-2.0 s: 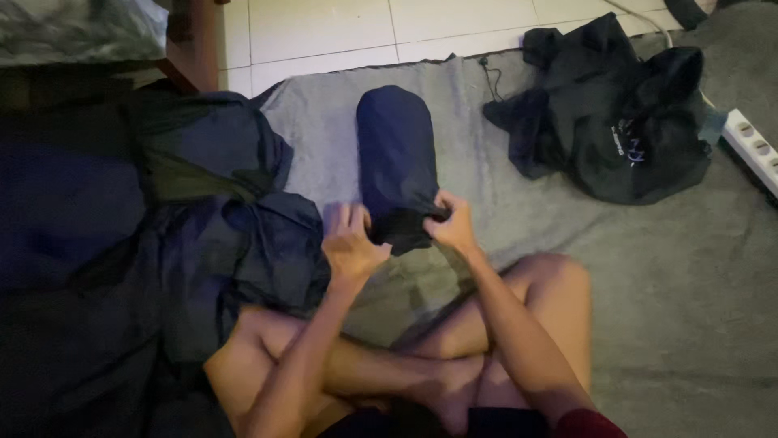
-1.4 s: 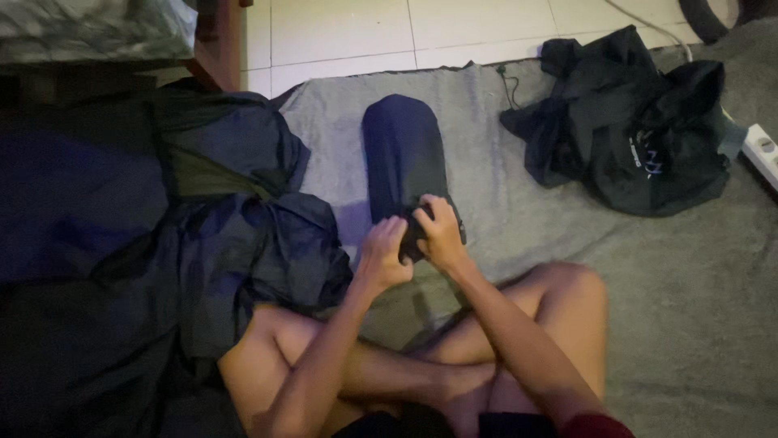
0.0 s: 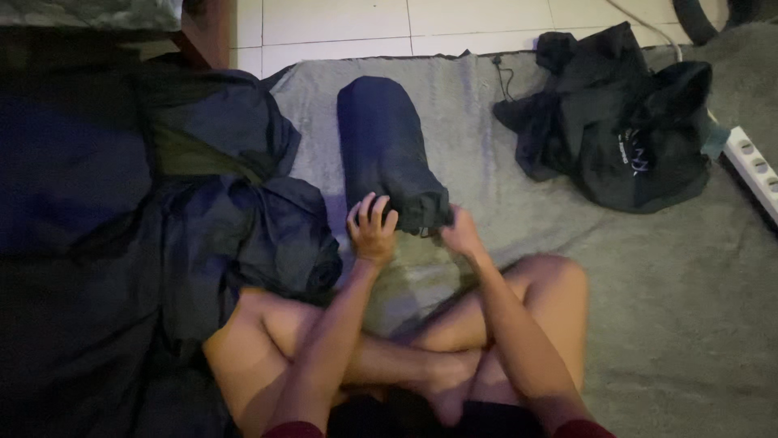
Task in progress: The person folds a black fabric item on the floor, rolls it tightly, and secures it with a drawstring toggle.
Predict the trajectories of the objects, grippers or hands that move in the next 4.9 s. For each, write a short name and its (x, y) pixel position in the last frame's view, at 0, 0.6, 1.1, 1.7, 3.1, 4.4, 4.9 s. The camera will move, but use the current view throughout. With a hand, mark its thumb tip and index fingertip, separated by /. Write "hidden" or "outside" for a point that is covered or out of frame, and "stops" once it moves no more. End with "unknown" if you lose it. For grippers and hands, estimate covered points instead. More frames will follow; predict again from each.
dark navy drawstring stuff sack: (387, 156) (379, 153) (353, 146) (368, 170) (368, 175) (439, 223) (449, 230)
left hand: (395, 209)/(396, 216) (407, 212)/(404, 214) (384, 214)/(376, 165) (404, 251)/(391, 218) (408, 224)/(332, 164) (452, 150)/(435, 129) (447, 178)/(440, 153)
right hand: (439, 227)/(437, 206) (460, 233)/(476, 255) (404, 263)/(425, 273) (415, 265)/(428, 274) (398, 283)/(416, 288) outside/(557, 35) outside

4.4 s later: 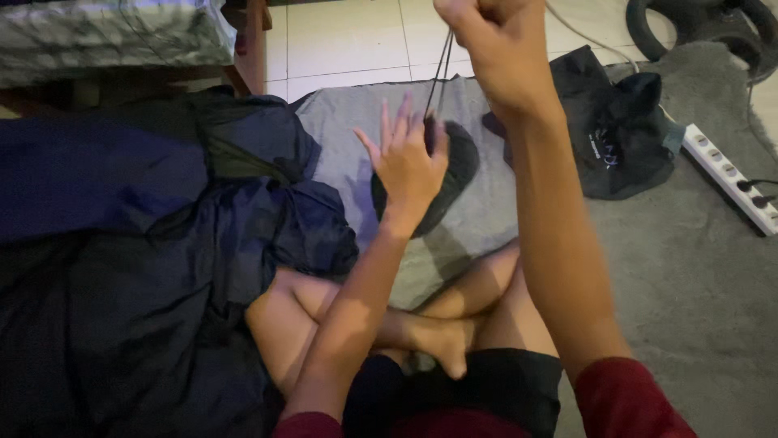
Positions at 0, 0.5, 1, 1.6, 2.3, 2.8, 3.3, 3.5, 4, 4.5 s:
dark navy drawstring stuff sack: (435, 178) (444, 193) (428, 197) (426, 204) (421, 209) (427, 210) (421, 210) (426, 212) (449, 213) (440, 212)
left hand: (443, 132)/(430, 120) (442, 161)/(436, 145) (410, 159)/(414, 160) (418, 162)/(394, 181) (435, 138)/(414, 95) (448, 85)/(438, 80) (453, 58)/(453, 30) (447, 49)/(446, 18) (452, 153)/(452, 143) (432, 188)/(433, 182)
right hand: (445, 9)/(489, 38) outside/(492, 1) (465, 70)/(452, 46) (451, 36)/(471, 39) (432, 93)/(440, 82) (440, 89)/(437, 71) (444, 39)/(451, 36) (442, 31)/(448, 27) outside outside/(468, 1)

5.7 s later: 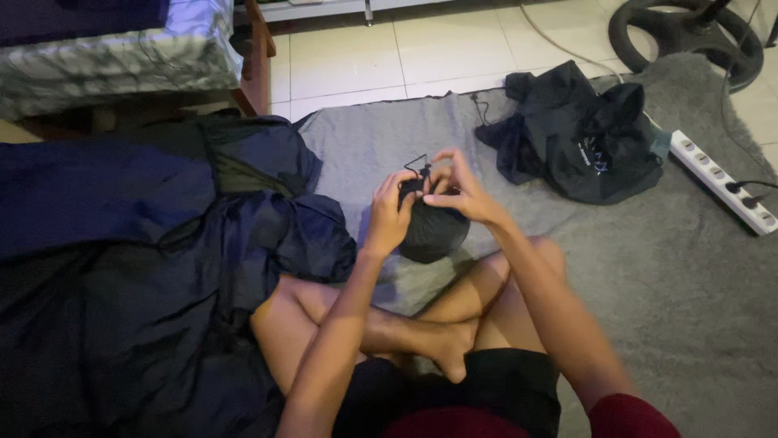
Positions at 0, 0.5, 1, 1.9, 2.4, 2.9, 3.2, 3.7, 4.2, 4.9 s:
dark navy drawstring stuff sack: (429, 219) (426, 218) (438, 206) (421, 211) (408, 184) (424, 186) stops
left hand: (418, 193)/(422, 184) (420, 189)/(411, 183) (441, 209)/(431, 209) (410, 194)/(414, 188) (422, 151)/(421, 159) (444, 173)/(440, 163) (443, 175)/(439, 167) (435, 178)/(435, 175) (426, 175)/(428, 165) (433, 174)/(430, 157)
right hand: (420, 211)/(428, 166) (411, 203)/(411, 185) (429, 177)/(441, 172) (420, 122)/(428, 141) (404, 193)/(408, 204) (446, 132)/(451, 137) (430, 146)/(420, 122) (429, 171)/(428, 166) stops

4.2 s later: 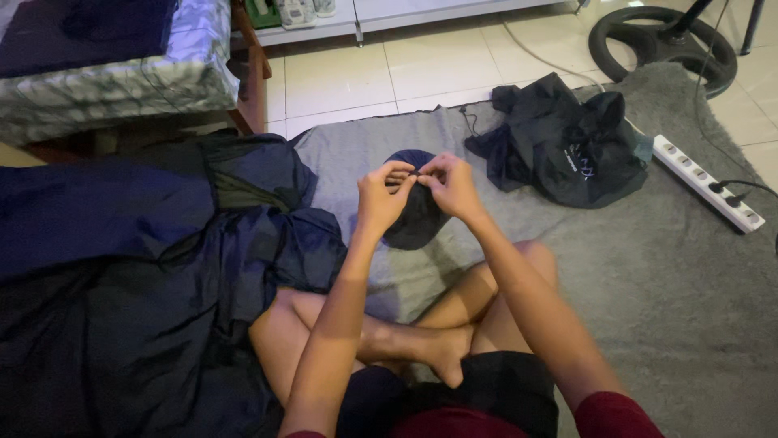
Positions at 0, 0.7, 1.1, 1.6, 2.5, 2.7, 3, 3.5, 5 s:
left hand: (415, 183)/(416, 173) (420, 181)/(417, 166) (418, 180)/(411, 161) (422, 183)/(414, 159) (423, 186)/(414, 158) (422, 183)/(413, 157) (420, 184)/(413, 157) (416, 179)/(411, 165) (402, 165)/(400, 164)

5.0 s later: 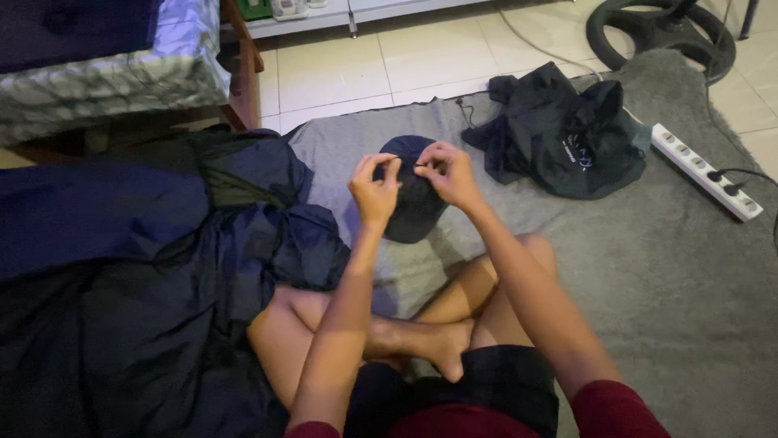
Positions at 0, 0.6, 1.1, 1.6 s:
right hand: (408, 173)/(414, 167) (405, 174)/(410, 156) (402, 167)/(403, 169) (395, 170)/(398, 169)

